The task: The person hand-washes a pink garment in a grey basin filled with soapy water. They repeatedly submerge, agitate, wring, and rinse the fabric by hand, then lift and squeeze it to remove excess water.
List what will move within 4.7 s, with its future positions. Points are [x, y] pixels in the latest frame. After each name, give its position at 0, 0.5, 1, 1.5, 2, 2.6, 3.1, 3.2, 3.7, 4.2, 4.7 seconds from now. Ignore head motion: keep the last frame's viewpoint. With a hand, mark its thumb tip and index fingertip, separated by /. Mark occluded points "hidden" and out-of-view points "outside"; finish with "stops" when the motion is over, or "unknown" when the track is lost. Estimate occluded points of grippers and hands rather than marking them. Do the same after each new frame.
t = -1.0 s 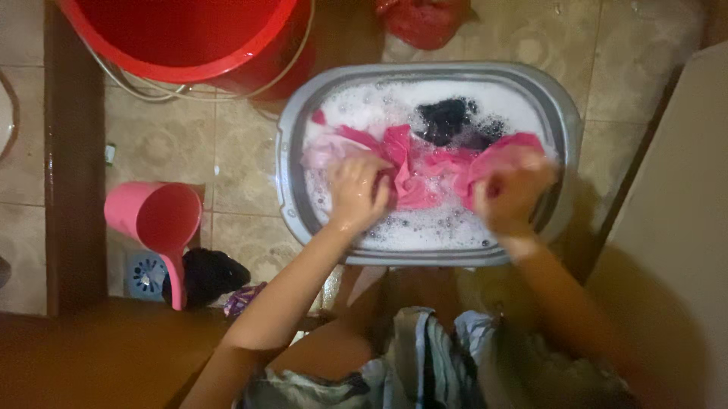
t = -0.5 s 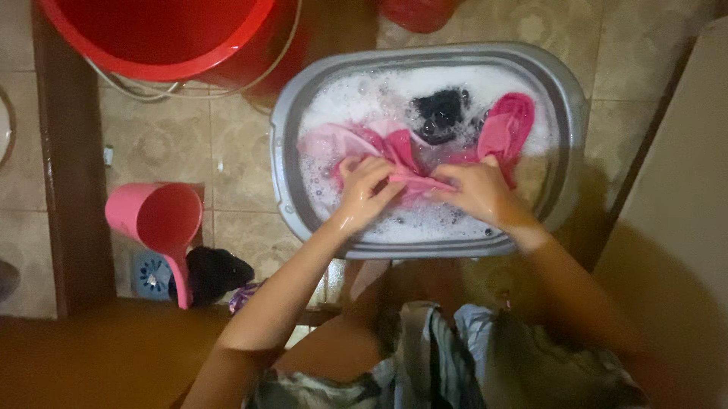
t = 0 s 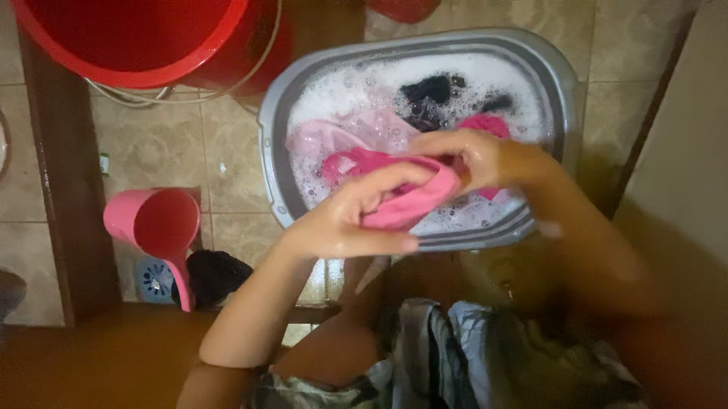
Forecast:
pink colour-block garment: [409, 187] [411, 135] [410, 134] [426, 149] [417, 165] [418, 166] [407, 148] [412, 140] [428, 158] stops
left hand: [412, 245]/[437, 177] [335, 172]/[331, 123] [396, 177]/[395, 137] [396, 169]/[380, 154] [389, 172]/[380, 154] [407, 162]/[403, 130] [315, 116]/[326, 112] [349, 126]/[347, 123] [371, 128]/[365, 127] [371, 146]/[403, 128] [377, 147]/[399, 146]
right hand: [434, 203]/[395, 156] [508, 83]/[510, 85] [397, 166]/[404, 106] [445, 106]/[459, 87] [425, 171]/[420, 137] [418, 166]/[415, 158] [477, 126]/[476, 120] [475, 100]/[481, 88] [441, 129]/[439, 120] [350, 179]/[361, 164] [366, 166]/[371, 168]

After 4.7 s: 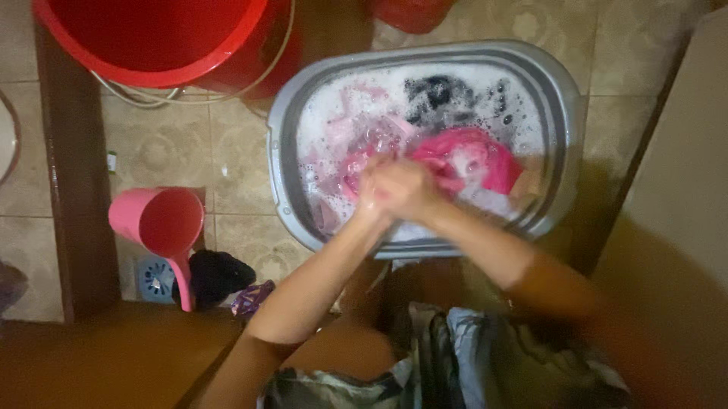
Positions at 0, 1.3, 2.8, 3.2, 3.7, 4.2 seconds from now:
pink colour-block garment: [427, 166] [413, 159] [412, 165] [397, 174] [404, 169] [394, 169]
left hand: [378, 156]/[400, 156] [350, 143]/[351, 148] [373, 162]/[395, 158] [346, 158]/[377, 161] [356, 165]/[335, 136] [364, 167]/[356, 136]
right hand: [367, 175]/[372, 178] [464, 128]/[466, 121] [364, 184]/[373, 181] [399, 149]/[413, 159] [452, 152]/[456, 140] [429, 187]/[442, 159]

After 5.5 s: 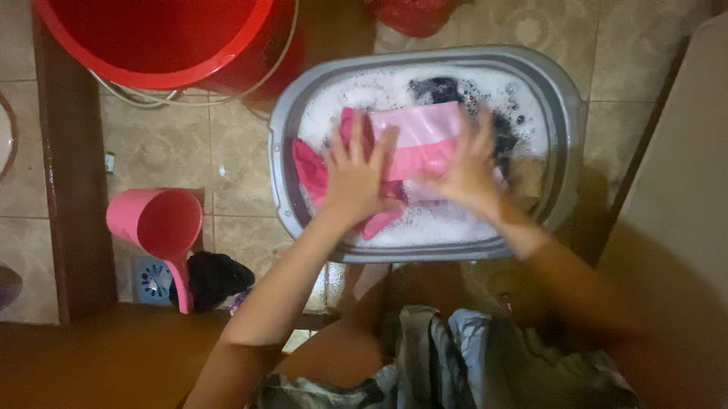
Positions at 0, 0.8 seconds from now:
pink colour-block garment: [400, 157] [410, 176]
left hand: [397, 202]/[386, 126] [394, 183]/[399, 160]
right hand: [419, 178]/[457, 109] [420, 180]/[419, 158]

